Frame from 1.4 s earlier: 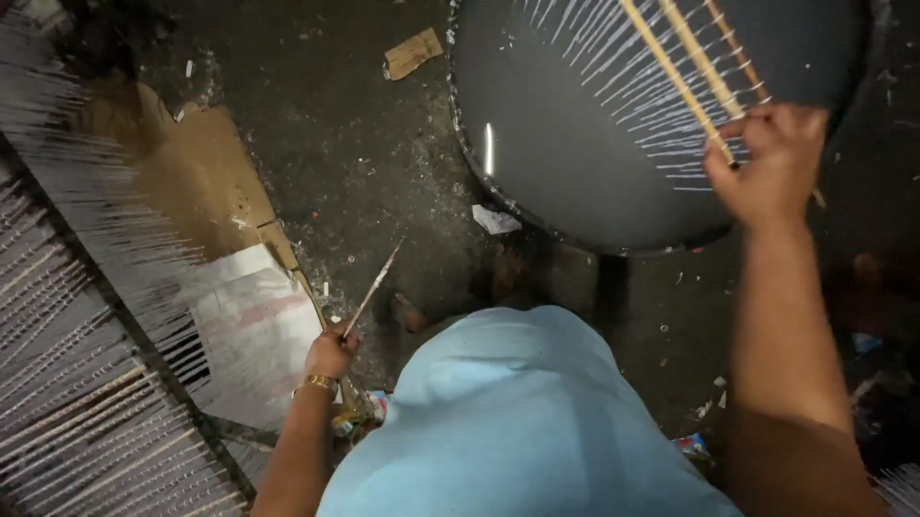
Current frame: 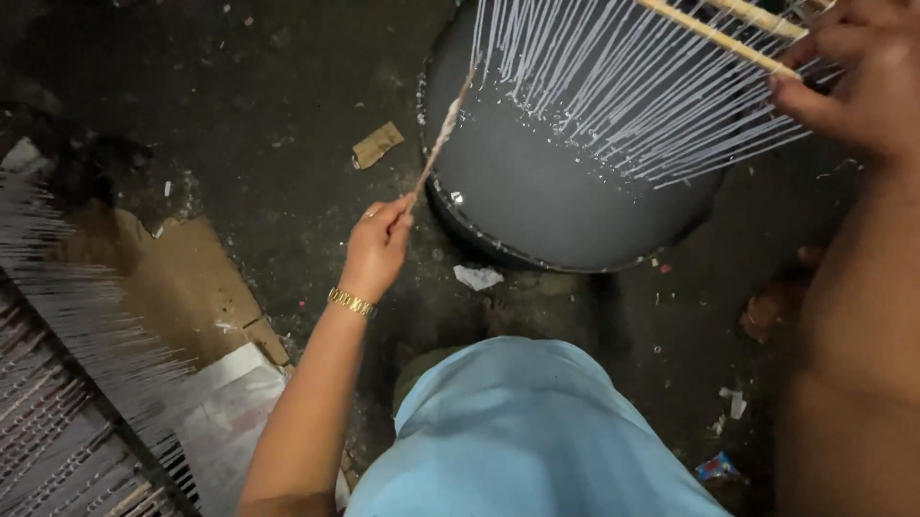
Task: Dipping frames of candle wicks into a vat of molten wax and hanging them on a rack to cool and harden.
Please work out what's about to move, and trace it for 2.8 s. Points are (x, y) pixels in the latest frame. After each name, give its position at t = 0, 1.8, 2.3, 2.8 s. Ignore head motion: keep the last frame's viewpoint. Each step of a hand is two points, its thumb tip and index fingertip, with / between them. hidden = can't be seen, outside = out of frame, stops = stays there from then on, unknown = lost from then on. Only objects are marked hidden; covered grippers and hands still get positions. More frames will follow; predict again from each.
wax-coated wooden stick: (443, 136) (453, 228) (427, 254) (398, 276)
bunch of three rods with hanging wicks: (676, 36) (713, 63) (588, 126) (556, 132)
left hand: (404, 218)/(410, 198) (430, 259)/(431, 266) (399, 316)/(401, 295) (376, 344)/(379, 322)
right hand: (770, 78)/(790, 61) (802, 117)/(820, 98) (636, 188)/(641, 182) (600, 202)/(609, 193)

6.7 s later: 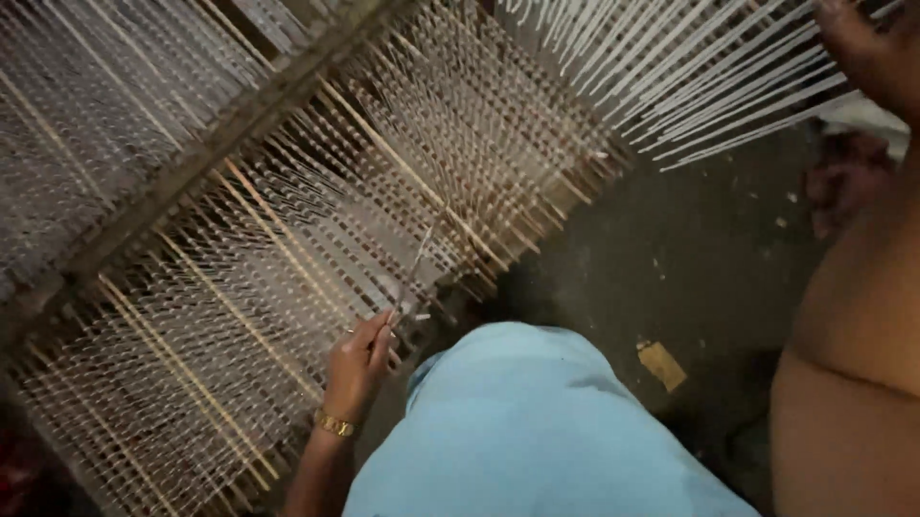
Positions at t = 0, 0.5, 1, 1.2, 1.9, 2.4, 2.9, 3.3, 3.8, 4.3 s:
wax-coated wooden stick: (414, 269) (435, 239) (442, 238) (448, 234) (453, 239) (463, 235) (473, 232) (477, 227) (470, 235) (463, 245)
bunch of three rods with hanging wicks: hidden hidden outside outside (564, 30) (572, 50) (581, 61) (589, 67) stops
left hand: (387, 332)/(392, 312) (417, 291)/(418, 272) (431, 290)/(431, 273) (432, 298)/(433, 281) (439, 305)/(440, 289) (448, 299)/(447, 280) (457, 300)/(455, 281) (462, 293)/(461, 274) (458, 311)/(455, 289) (454, 315)/(450, 295)

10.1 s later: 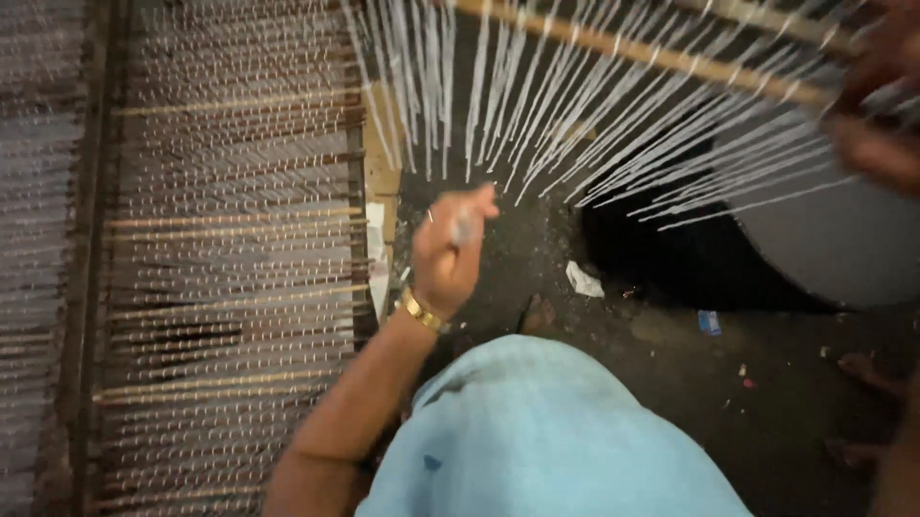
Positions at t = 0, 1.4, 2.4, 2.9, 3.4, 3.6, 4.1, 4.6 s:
wax-coated wooden stick: (463, 227) (650, 138) (592, 103) (542, 90) (615, 129) (688, 177) (709, 123) outside
bunch of three rods with hanging wicks: (661, 50) (584, 199) (591, 212) (600, 213) (634, 212) (649, 217) (731, 198) (898, 112)
left hand: (475, 215)/(490, 205) (539, 209)/(571, 159) (502, 184)/(534, 141) (477, 162)/(499, 120) (500, 178)/(536, 145) (554, 200)/(601, 167) (589, 161)/(645, 135) (782, 108)/(876, 59)
right hand: (840, 131)/(840, 114) (689, 273)/(701, 263) (707, 290)/(715, 283) (719, 301)/(726, 293) (746, 317)/(756, 311) (758, 328)/(771, 327) (830, 332)/(846, 330) outside

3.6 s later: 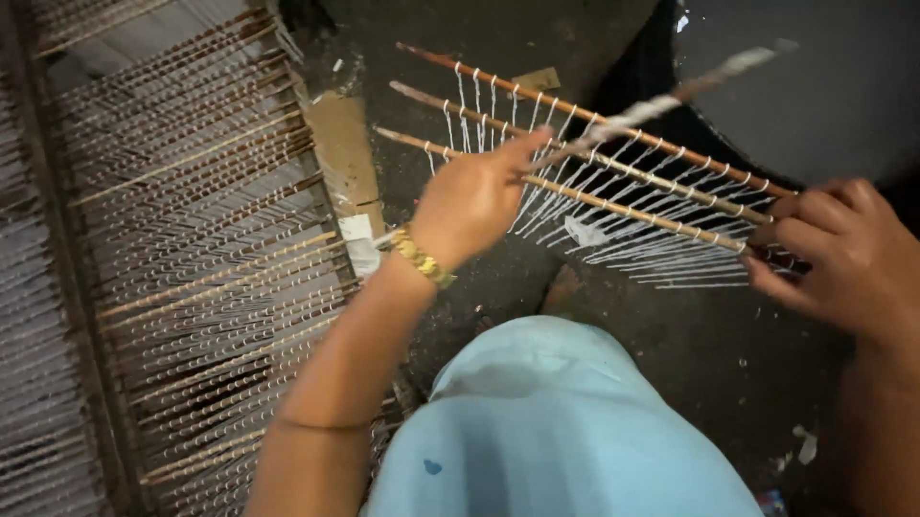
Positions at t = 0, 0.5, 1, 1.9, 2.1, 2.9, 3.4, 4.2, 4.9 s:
wax-coated wooden stick: (632, 118) (640, 53) outside (429, 120) (429, 58) (472, 34) (472, 42) outside outside
bunch of three rods with hanging wicks: (611, 165) (691, 122) outside outside (919, 1) outside (804, 44) outside outside
left hand: (502, 179)/(541, 132) (526, 129)/(576, 85) (715, 13)/outside (395, 139)/(403, 145) (406, 80)/(410, 90) (446, 46)/(452, 57) (448, 47)/(453, 58) outside outside
right hand: (750, 252)/(763, 248) (827, 236)/(843, 229) outside unknown

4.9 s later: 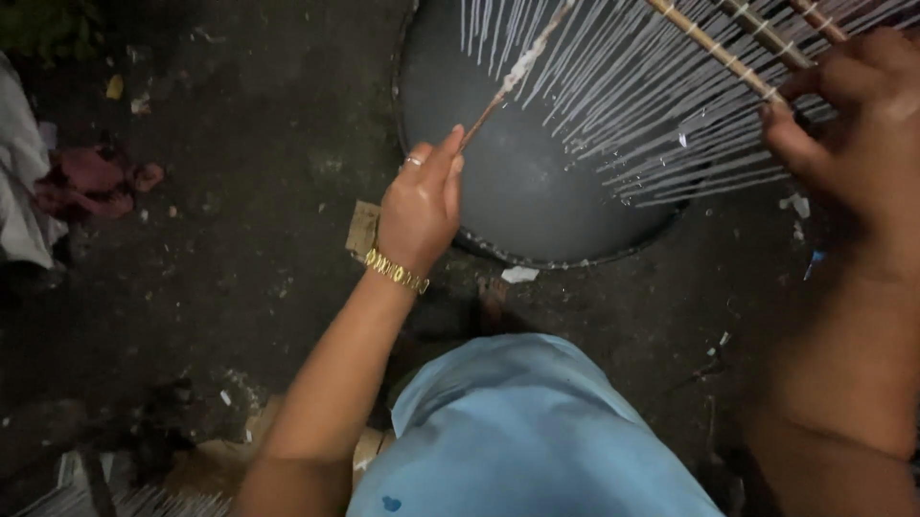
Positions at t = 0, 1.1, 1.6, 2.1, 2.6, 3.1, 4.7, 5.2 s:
wax-coated wooden stick: (515, 78) (464, 181) (431, 242) (421, 252) (460, 209) (590, 150) (485, 258) (365, 457)
bunch of three rods with hanging wicks: (719, 36) (698, 67) (571, 113) (547, 129) (640, 84) (689, 65) (573, 46) hidden
left hand: (456, 166)/(457, 129) (433, 216)/(440, 216) (396, 288)/(403, 267) (382, 306)/(388, 285) (410, 263)/(420, 244) (514, 212)/(526, 180) (463, 302)/(461, 280) (368, 500)/(377, 494)
right hand: (764, 111)/(782, 97) (742, 127)/(764, 112) (596, 172)/(602, 164) (572, 187)/(580, 178) (677, 138)/(688, 121) (720, 125)/(739, 109) (737, 74)/(733, 64) unknown

